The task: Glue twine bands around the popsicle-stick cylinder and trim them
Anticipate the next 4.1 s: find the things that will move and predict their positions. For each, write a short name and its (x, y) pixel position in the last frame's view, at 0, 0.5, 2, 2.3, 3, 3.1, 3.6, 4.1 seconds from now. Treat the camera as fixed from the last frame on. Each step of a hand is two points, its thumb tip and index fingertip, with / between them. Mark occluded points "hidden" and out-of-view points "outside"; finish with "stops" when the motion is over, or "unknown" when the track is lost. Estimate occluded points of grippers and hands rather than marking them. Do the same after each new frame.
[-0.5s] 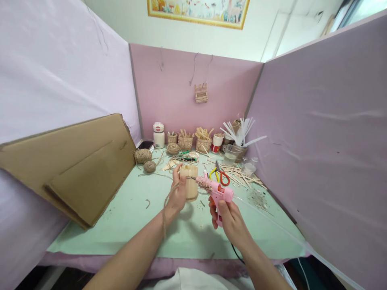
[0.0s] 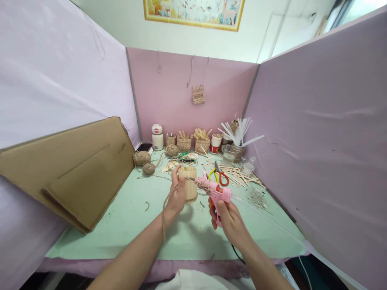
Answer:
popsicle-stick cylinder: (189, 183) (189, 184) (189, 183) (189, 184) (190, 185) (189, 185) (193, 184) (199, 186)
pink hot glue gun: (216, 193) (219, 192) (224, 190) (224, 190) (226, 189) (228, 187) (255, 193) (261, 199)
length of jute twine: (164, 205) (164, 205) (163, 202) (163, 202) (162, 202) (161, 199) (167, 193) (190, 182)
left hand: (181, 175)/(180, 166) (181, 174)/(179, 166) (179, 175)/(180, 166) (179, 175)/(180, 166) (176, 174)/(182, 166) (175, 172)/(183, 166) (191, 175)/(191, 171) (201, 188)/(191, 168)
right hand: (217, 197)/(211, 208) (219, 196)/(213, 208) (223, 194)/(216, 207) (223, 194)/(217, 209) (224, 191)/(217, 203) (227, 188)/(221, 200) (255, 195)/(260, 197) (232, 188)/(229, 181)

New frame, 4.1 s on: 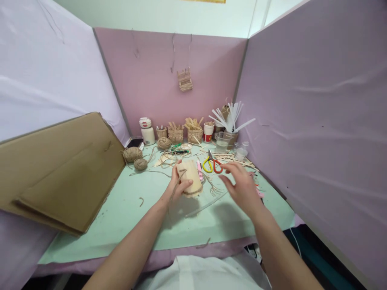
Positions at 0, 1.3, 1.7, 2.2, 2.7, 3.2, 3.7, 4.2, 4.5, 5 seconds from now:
length of jute twine: (181, 174) (205, 168) (205, 169) (202, 168) (196, 168) (198, 174) (198, 175) (197, 173) (197, 171) (197, 168)
left hand: (192, 179)/(181, 160) (197, 183)/(187, 163) (196, 185)/(189, 166) (191, 181)/(194, 170) (191, 180)/(185, 162) (187, 177)/(185, 164) (184, 177)/(185, 165) (182, 173)/(185, 165) (182, 170)/(187, 163) (181, 167)/(185, 165)
right hand: (223, 176)/(220, 169) (211, 166)/(213, 165) (208, 166)/(210, 166) (203, 166)/(204, 166) (197, 164)/(192, 165) (195, 176)/(191, 165) (195, 177)/(192, 166) (197, 172)/(192, 167) (198, 168)/(192, 166) (196, 166)/(191, 168)

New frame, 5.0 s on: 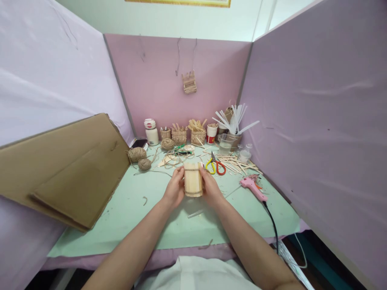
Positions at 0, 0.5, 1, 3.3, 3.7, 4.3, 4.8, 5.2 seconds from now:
popsicle-stick cylinder: (193, 180) (191, 177) (189, 178) hidden hidden (202, 160) (202, 163) (192, 164)
pink hot glue gun: (252, 186) (252, 186) (252, 186) (236, 171) (219, 181) (204, 202) stops
length of jute twine: (200, 169) (206, 171) (204, 174) hidden hidden hidden hidden (182, 151)
left hand: (185, 168)/(188, 166) (197, 177)/(190, 165) (192, 176)/(184, 165) unknown
right hand: (200, 167)/(194, 169) (199, 170)/(196, 166) (204, 178)/(205, 176) (235, 169)/(232, 178) (223, 177)/(221, 190) (207, 201)/(214, 214) (207, 203)/(213, 214) (206, 199)/(209, 211)

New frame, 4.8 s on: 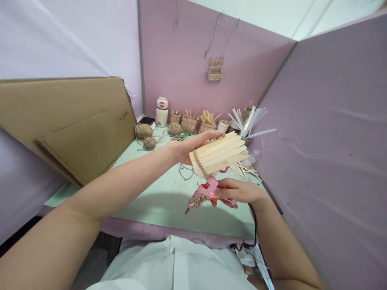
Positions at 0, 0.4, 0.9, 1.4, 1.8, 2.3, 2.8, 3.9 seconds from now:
popsicle-stick cylinder: (219, 154) (208, 152) (184, 154) (189, 158) stops
pink hot glue gun: (208, 192) (209, 190) (225, 168) stops
length of jute twine: hidden (201, 137) (171, 148) (171, 153) stops
left hand: (223, 131)/(234, 156) (210, 130)/(221, 150) (181, 144)/(185, 143) (186, 151)/(186, 143) stops
right hand: (213, 193)/(214, 205) (213, 190)/(210, 201) (226, 169)/(215, 181) (221, 170)/(210, 176) (221, 170)/(209, 176) (220, 170)/(209, 177) (220, 170)/(210, 177) (222, 171)/(213, 179)

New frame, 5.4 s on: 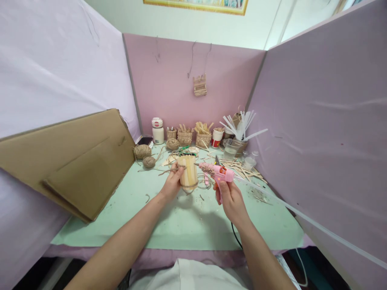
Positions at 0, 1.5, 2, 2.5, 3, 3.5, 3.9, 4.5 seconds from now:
popsicle-stick cylinder: (188, 172) (188, 172) (186, 169) (190, 171) (192, 174) (193, 176) (193, 178) (195, 179)
pink hot glue gun: (221, 175) (249, 185) (248, 192) (254, 198) stops
length of jute twine: (171, 170) (176, 163) (183, 165) (197, 170) (207, 167) (206, 168) (205, 168) (206, 175)
left hand: (183, 166)/(184, 160) (186, 168)/(189, 162) (192, 174)/(180, 157) (197, 181)/(186, 160) (195, 180)/(188, 162) (196, 181)/(191, 164) (194, 182)/(194, 166) (193, 181)/(194, 163)
right hand: (220, 178)/(216, 188) (248, 186)/(253, 193) (246, 188)/(246, 180) (202, 176)/(200, 178) (208, 165)/(211, 165) (206, 165)/(209, 165) (205, 166)/(205, 167) (198, 175)/(195, 165)

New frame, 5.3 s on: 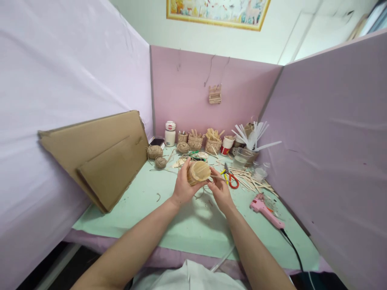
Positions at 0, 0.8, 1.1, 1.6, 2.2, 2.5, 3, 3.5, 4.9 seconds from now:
popsicle-stick cylinder: (198, 173) (202, 181) (202, 182) (203, 186) (203, 187) (204, 186) (200, 182) (206, 183) hidden
left hand: (205, 183)/(190, 158) (205, 174)/(201, 170) (205, 175)/(201, 170) (204, 173)/(208, 175) (200, 171)/(211, 176) (199, 170)/(211, 175) (197, 167)/(210, 172) (201, 169)/(209, 170) unknown
right hand: (209, 182)/(209, 167) (214, 177)/(216, 178) (216, 175)/(215, 178) (215, 175)/(215, 180) (218, 175)/(217, 179) (217, 174)/(216, 178) (220, 175)/(218, 180) (220, 175)/(220, 174) (230, 193)/(229, 181)

